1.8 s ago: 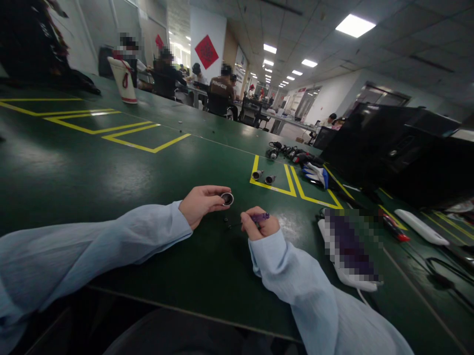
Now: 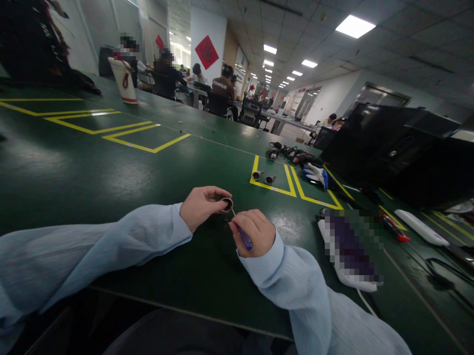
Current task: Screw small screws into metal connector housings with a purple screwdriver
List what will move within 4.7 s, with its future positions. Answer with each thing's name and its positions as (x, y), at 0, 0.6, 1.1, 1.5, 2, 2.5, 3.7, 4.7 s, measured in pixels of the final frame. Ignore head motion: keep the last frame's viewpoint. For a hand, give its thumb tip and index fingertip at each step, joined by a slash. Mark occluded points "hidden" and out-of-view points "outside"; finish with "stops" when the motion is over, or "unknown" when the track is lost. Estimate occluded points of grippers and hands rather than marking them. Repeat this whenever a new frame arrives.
purple screwdriver: (244, 237) (246, 236) (247, 237) (260, 218) (255, 218) (264, 220) (245, 231) (249, 224)
metal connector housing: (227, 205) (226, 206) (226, 206) (224, 199) (224, 198) (223, 195) (224, 203) (195, 168)
left hand: (232, 205)/(232, 197) (233, 205)/(232, 197) (233, 205)/(232, 197) (228, 200)/(227, 192) (225, 197)/(228, 190) (223, 196)/(227, 188) (228, 202)/(230, 196) (200, 171)/(201, 163)
right hand: (233, 225)/(229, 226) (234, 225)/(231, 226) (234, 225)/(230, 226) (246, 213)/(243, 221) (243, 211)/(243, 221) (248, 215)/(245, 218) (235, 223)/(232, 224) (238, 217)/(232, 217)

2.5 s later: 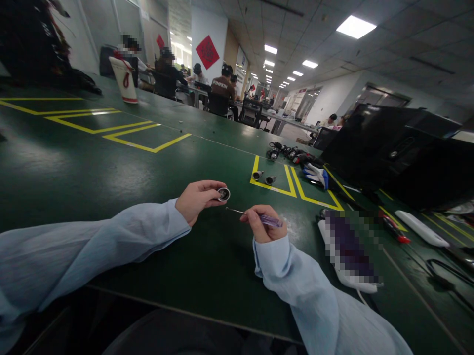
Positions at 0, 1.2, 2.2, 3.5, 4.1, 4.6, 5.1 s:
purple screwdriver: (264, 219) (245, 230) (249, 223) (256, 202) (248, 219) (245, 221) (263, 215)
metal connector housing: (223, 194) (224, 202) (195, 167) (199, 168) stops
metal connector housing: (270, 180) (270, 180) (270, 180) (240, 205) (236, 218) (234, 218) (230, 196)
left hand: (223, 195)/(226, 187) (228, 201)/(230, 195) (200, 171)/(201, 162) (236, 214)/(241, 204) (229, 226)/(239, 215) (230, 223)/(231, 225) (229, 199)/(218, 190)
right hand: (248, 214)/(245, 217) (235, 222)/(232, 223) (237, 216)/(232, 216) (246, 207)/(250, 199) (237, 228)/(240, 216) (239, 222)/(234, 217) (250, 207)/(248, 218)

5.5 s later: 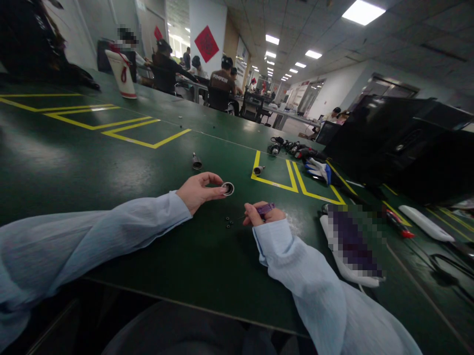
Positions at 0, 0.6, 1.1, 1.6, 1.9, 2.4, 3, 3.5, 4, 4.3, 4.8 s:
purple screwdriver: (261, 210) (261, 217) (250, 223) (247, 226) (256, 224) (258, 213) (261, 219) (249, 223) (246, 227) (261, 211) (261, 210)
left hand: (229, 191)/(221, 183) (229, 195)/(229, 184) (231, 200)/(231, 186) (232, 196)/(230, 187) (231, 196)/(229, 187) (227, 195)/(229, 186) (229, 195)/(230, 186) (232, 198)/(231, 189) (231, 196)/(230, 190) (224, 193)/(227, 186) (224, 194)/(227, 185)
right hand: (245, 204)/(246, 216) (247, 211)/(242, 213) (236, 215)/(232, 215) (232, 217)/(229, 217) (239, 215)/(236, 220) (244, 207)/(242, 220) (245, 213)/(239, 218) (235, 214)/(231, 215) (235, 217)/(230, 218) (248, 205)/(245, 215) (245, 205)/(244, 218)

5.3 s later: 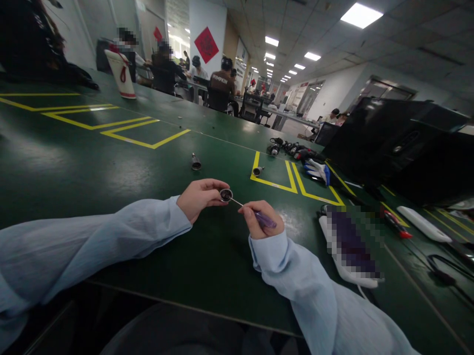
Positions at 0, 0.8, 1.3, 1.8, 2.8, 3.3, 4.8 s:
purple screwdriver: (260, 216) (242, 229) (254, 232) (271, 173) (247, 187) (242, 212) (259, 216)
metal connector housing: (226, 195) (225, 197) (222, 189) (172, 153) (182, 159) stops
metal connector housing: (257, 171) (257, 171) (257, 171) (257, 171) (237, 193) (225, 211) (224, 197)
left hand: (226, 197)/(229, 188) (229, 197)/(229, 191) (224, 186)/(225, 180) (177, 155)/(173, 143) (209, 171)/(211, 162) (228, 219)/(236, 202) (223, 202)/(229, 195)
right hand: (247, 210)/(241, 214) (230, 221)/(225, 220) (240, 221)/(232, 218) (265, 172)/(263, 169) (236, 191)/(240, 186) (227, 216)/(235, 211) (247, 208)/(242, 209)

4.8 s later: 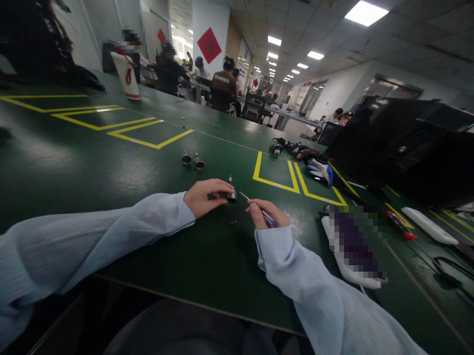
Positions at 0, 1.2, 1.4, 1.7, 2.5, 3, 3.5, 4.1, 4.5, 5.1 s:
purple screwdriver: (264, 215) (261, 225) (256, 225) (252, 230) (265, 220) (272, 220) (256, 224) (251, 227) (266, 218) (260, 218)
metal connector housing: (231, 195) (232, 197) (233, 197) (231, 198) (231, 198) (231, 198) (234, 199) (231, 199) (230, 200) (231, 205)
left hand: (228, 200)/(234, 193) (235, 201)/(236, 188) (235, 201)/(236, 189) (234, 201)/(234, 191) (232, 199)/(234, 190) (233, 199)/(234, 190) (236, 203)/(235, 191) (234, 200)/(233, 192) (233, 201)/(233, 193) (233, 209)/(235, 200)
right hand: (252, 206)/(247, 208) (252, 217)/(247, 222) (245, 217)/(241, 221) (242, 219)/(238, 224) (251, 211)/(250, 225) (259, 210)/(256, 225) (244, 217)/(241, 221) (242, 220)/(238, 225) (252, 209)/(252, 223) (246, 210)/(246, 221)

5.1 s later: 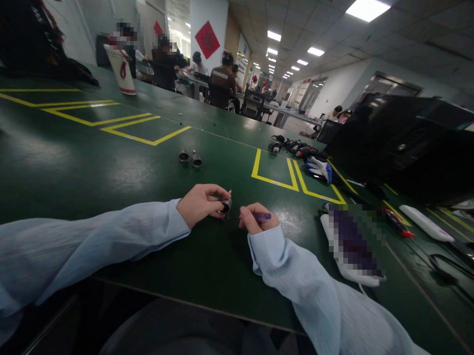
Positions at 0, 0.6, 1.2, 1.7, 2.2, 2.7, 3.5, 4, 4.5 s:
purple screwdriver: (257, 217) (258, 215) (257, 220) (251, 226) (242, 234) (248, 239) (239, 231) (241, 229) (272, 213)
metal connector housing: (196, 160) (196, 160) (196, 160) (196, 160) (196, 160) (196, 160) (196, 160) (207, 166) (224, 196)
metal connector housing: (224, 205) (225, 193) (227, 197) (224, 199) (224, 200) (218, 183) (170, 151) stops
left hand: (229, 208)/(231, 199) (227, 197)/(231, 187) (231, 199)/(233, 189) (231, 198)/(233, 191) (231, 198)/(234, 191) (220, 178)/(223, 172) (183, 156)/(184, 141) (211, 174)/(217, 172) (218, 204)/(230, 192)
right hand: (242, 209)/(242, 221) (242, 207)/(243, 221) (243, 213)/(238, 215) (236, 218)/(233, 220) (228, 222)/(226, 224) (232, 229)/(229, 230) (224, 227)/(225, 229) (227, 225)/(227, 228) (259, 203)/(256, 212)

